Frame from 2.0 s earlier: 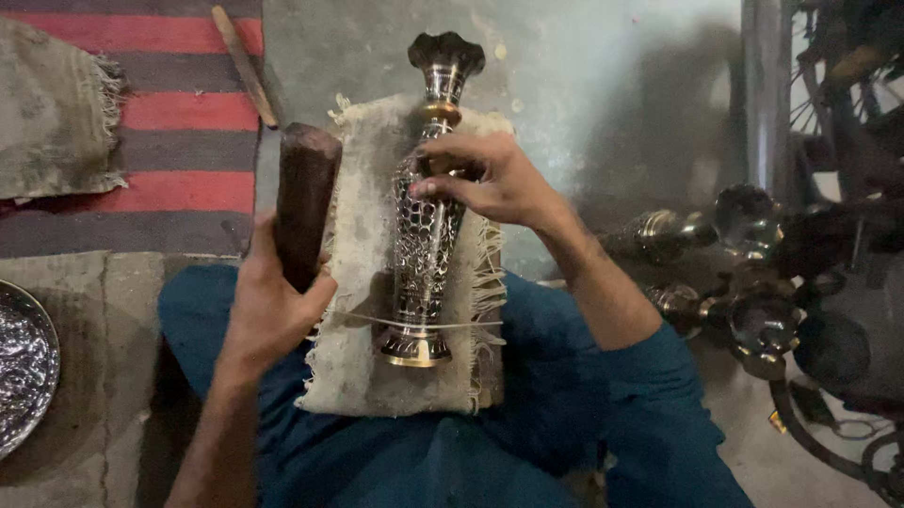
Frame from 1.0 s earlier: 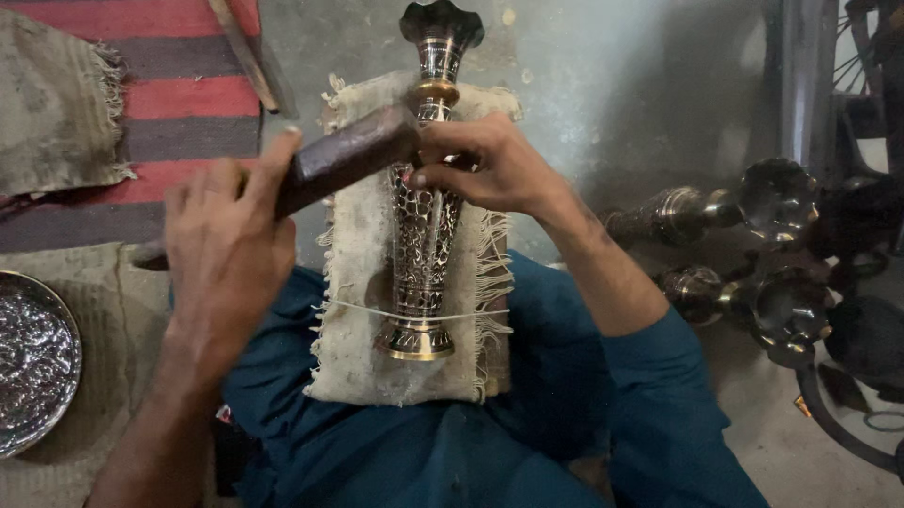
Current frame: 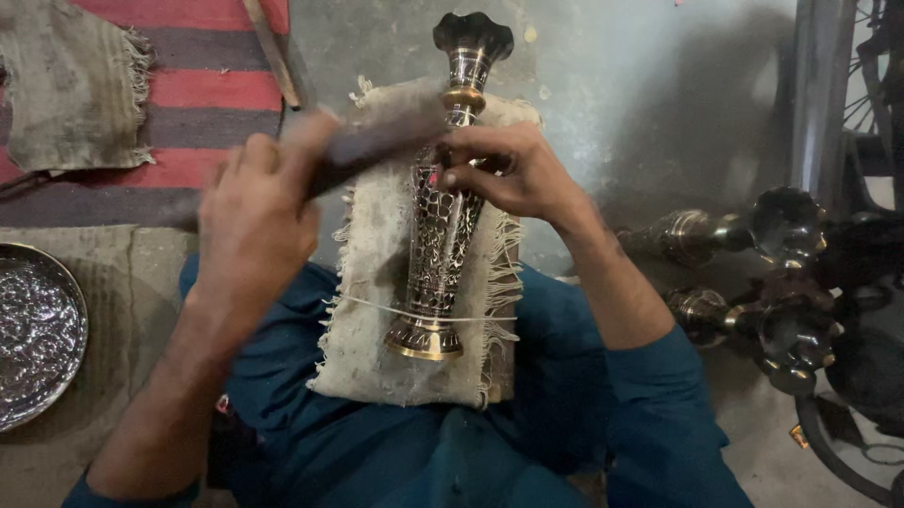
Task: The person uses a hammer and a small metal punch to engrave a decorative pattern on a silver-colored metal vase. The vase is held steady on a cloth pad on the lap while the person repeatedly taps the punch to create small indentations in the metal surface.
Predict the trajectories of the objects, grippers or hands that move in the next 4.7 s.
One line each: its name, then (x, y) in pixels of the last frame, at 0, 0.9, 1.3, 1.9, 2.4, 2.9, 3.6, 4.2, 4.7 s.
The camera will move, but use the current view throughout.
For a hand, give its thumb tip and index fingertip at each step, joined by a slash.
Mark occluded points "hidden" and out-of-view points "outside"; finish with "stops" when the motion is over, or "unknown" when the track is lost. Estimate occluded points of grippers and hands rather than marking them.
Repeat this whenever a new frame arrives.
dark wooden mallet bar: (318, 165) (321, 160) (305, 168) (294, 181) (326, 170) (314, 161) (314, 142) (299, 142) (324, 124)
small metal punch: (445, 159) (453, 153) (449, 168) (472, 162) (460, 164) stops
left hand: (317, 184)/(313, 105) (312, 207)/(306, 118) (297, 188)/(321, 109) (348, 218)/(311, 150) (320, 212)/(314, 134) (314, 184)/(331, 99) (308, 155)/(330, 91) stops
right hand: (442, 174)/(429, 152) (449, 177)/(439, 151) (441, 180)/(432, 163) (465, 172)/(453, 145) (455, 185)/(451, 154) (450, 181)/(447, 147) (452, 181)/(445, 154) (447, 178)/(437, 161) (451, 182)/(439, 159)

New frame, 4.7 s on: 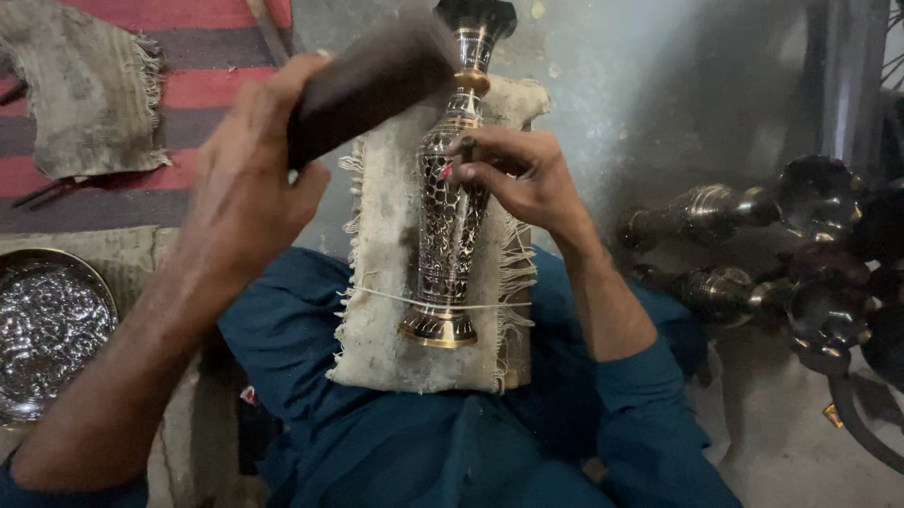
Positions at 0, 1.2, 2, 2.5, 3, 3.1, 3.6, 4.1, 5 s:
dark wooden mallet bar: (328, 116) (361, 93) (350, 173) (346, 142) (355, 125) (334, 134) (361, 122) stops
small metal punch: (466, 151) (478, 158) (487, 174) (479, 182) (476, 175) (477, 179) (481, 173) (490, 175) (501, 180)
left hand: (309, 145)/(333, 77) (323, 134)/(365, 57) (353, 236)/(339, 175) (323, 189)/(339, 102) (338, 152)/(366, 78) (331, 138)/(362, 78) (341, 143)/(372, 79) (343, 125)/(388, 77) (338, 166)/(359, 88)
right hand: (459, 169)/(446, 145) (466, 174)/(467, 151) (480, 188)/(480, 159) (478, 196)/(477, 172) (473, 195)/(472, 170) (472, 194)/(473, 172) (477, 193)/(478, 166) (485, 188)/(486, 156) (494, 187)/(495, 169)

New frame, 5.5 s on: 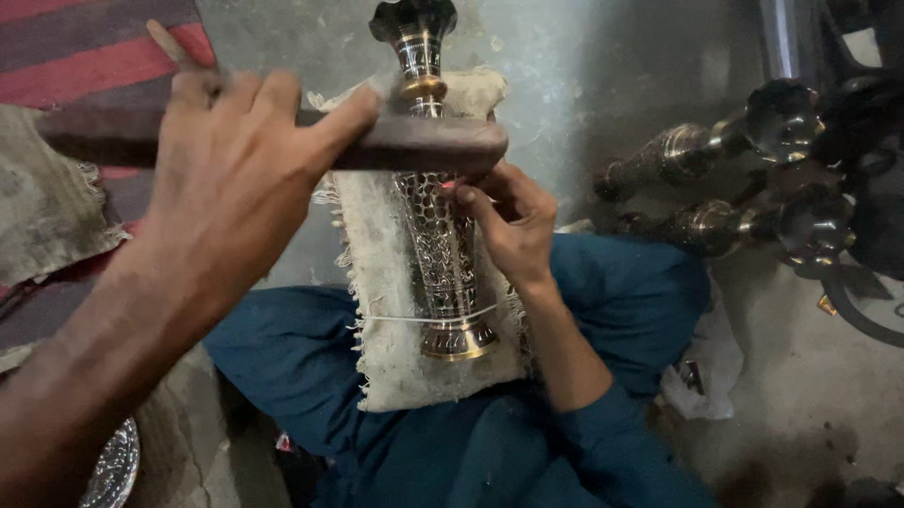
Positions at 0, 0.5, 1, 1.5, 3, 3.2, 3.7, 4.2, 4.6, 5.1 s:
dark wooden mallet bar: (282, 140) (282, 139) (333, 169) (294, 153) (350, 147) (350, 142) (319, 152) (308, 142) (296, 153) (353, 288)
small metal punch: (473, 182) (485, 175) (489, 187) hidden (473, 180) (471, 178) (467, 176) (463, 179) (464, 174) (565, 175)
left hand: (302, 130)/(369, 82) (304, 134)/(361, 90) (330, 219)/(326, 138) (323, 145)/(396, 93) (319, 173)/(351, 99) (320, 169)/(349, 93) (317, 146)/(359, 88) (303, 148)/(352, 91) (300, 139)/(350, 102) (345, 318)/(338, 261)
right hand: (464, 189)/(463, 170) (484, 181)/(482, 165) (482, 198)/(486, 179) (478, 201)/(486, 179) (468, 192)/(468, 170) (468, 190)/(467, 166) (465, 190)/(464, 167) (457, 193)/(454, 170) (459, 190)/(458, 158) (562, 169)/(559, 156)

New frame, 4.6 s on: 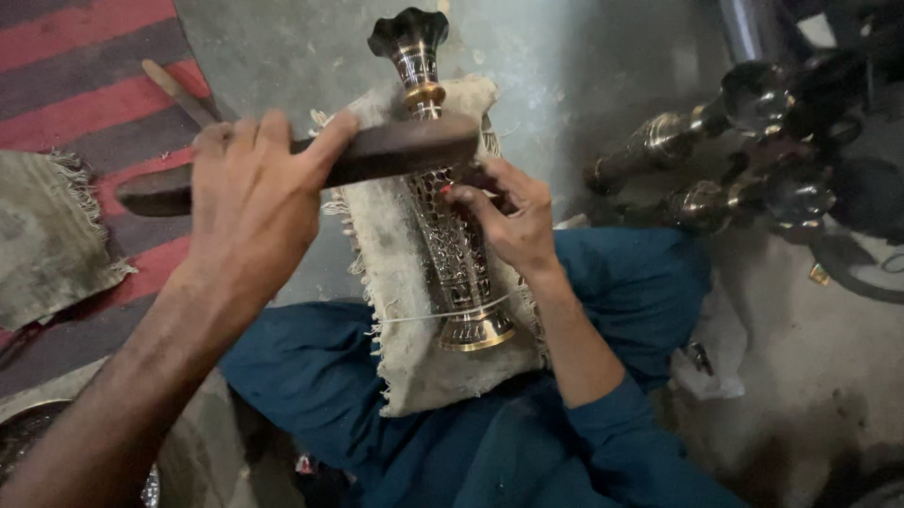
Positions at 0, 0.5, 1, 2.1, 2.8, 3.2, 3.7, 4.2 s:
dark wooden mallet bar: (304, 167) (360, 301) (345, 320) (321, 273) (324, 207) (320, 204) (300, 221) (313, 202)
small metal punch: (463, 176) (558, 172) (517, 143) (427, 152) (418, 160) stops
left hand: (304, 154)/(351, 115) (354, 332)/(343, 276) (448, 330)/(473, 292) (365, 302)/(316, 251) (326, 260)/(298, 168) (323, 249)/(289, 158) (298, 233)/(296, 165) (315, 234)/(281, 158)
right hand: (460, 192)/(457, 162) (555, 165)/(550, 154) (514, 150)/(509, 127) (434, 173)/(413, 144) (426, 178)/(408, 152) (425, 183)/(409, 163) stops

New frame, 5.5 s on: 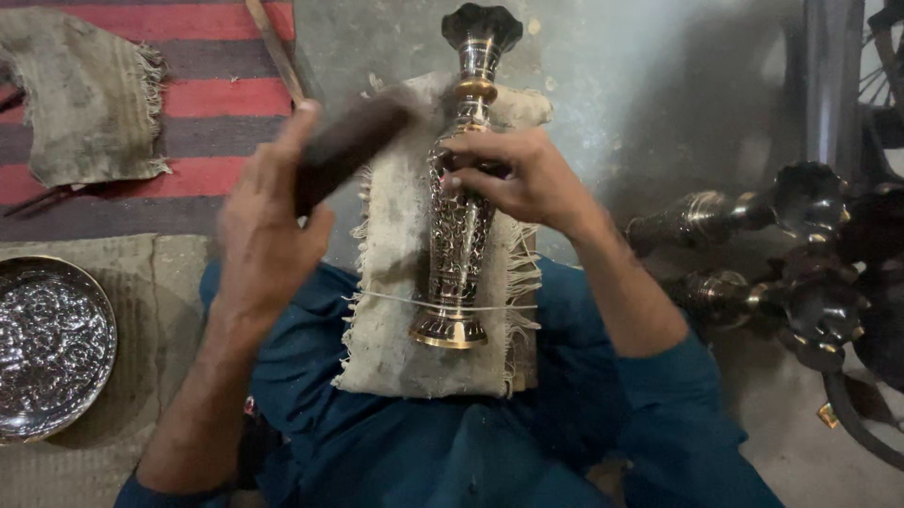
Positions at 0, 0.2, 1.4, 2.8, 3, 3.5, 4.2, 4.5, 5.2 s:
dark wooden mallet bar: (328, 165) (313, 169) (316, 295) (316, 295) (316, 295) (316, 295) (316, 295) (316, 295) (335, 268)
small metal punch: (449, 162) (446, 168) (632, 326) hidden hidden hidden (604, 250) (509, 159) (464, 161)
engraved metal vase: (463, 186) (463, 186) (463, 186) (463, 186) (463, 186) (463, 186) (469, 193) (469, 193) (478, 204)
left hand: (321, 197)/(304, 109) (322, 209)/(317, 132) (355, 217)/(374, 198) (396, 200)/(400, 187) (394, 200)/(400, 186) (396, 194)/(397, 181) (487, 360)/(506, 342) (476, 381)/(494, 360) (366, 314)/(352, 263)
right hand: (456, 178)/(438, 152) (452, 186)/(433, 168) (676, 298)/(643, 285) outside (610, 504)/outside (597, 436)/(583, 451) (577, 245)/(572, 231) (499, 172)/(499, 142) (466, 178)/(461, 141)

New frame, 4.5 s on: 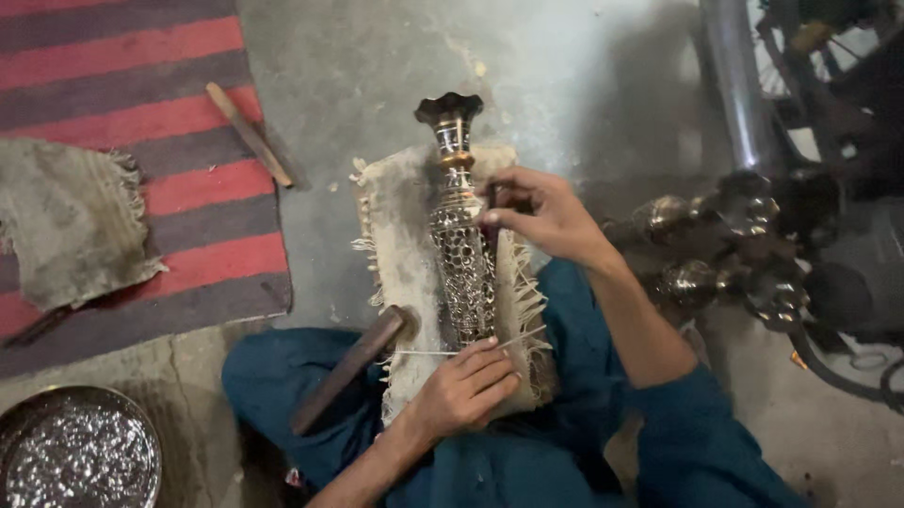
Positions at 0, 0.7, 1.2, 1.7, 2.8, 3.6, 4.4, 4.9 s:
dark wooden mallet bar: (349, 371) (360, 332) (365, 248) (357, 254) (347, 212) (348, 215) (336, 242) (358, 215)
small metal punch: (490, 199) (451, 209) (448, 213) (445, 213) (455, 204) (455, 200) (475, 199) (462, 210)
left hand: (500, 399)/(513, 377) (384, 360)/(360, 315) (371, 291)/(350, 226) (358, 290)/(350, 228) (352, 255)/(333, 186) (348, 251)/(337, 179) (381, 279)/(355, 241) (367, 268)/(337, 197)
right hand: (484, 213)/(477, 185) (456, 224)/(445, 192) (460, 228)/(437, 205) (459, 228)/(439, 204) (463, 218)/(449, 191) (466, 213)/(449, 184) (473, 216)/(460, 191) (472, 220)/(456, 195)

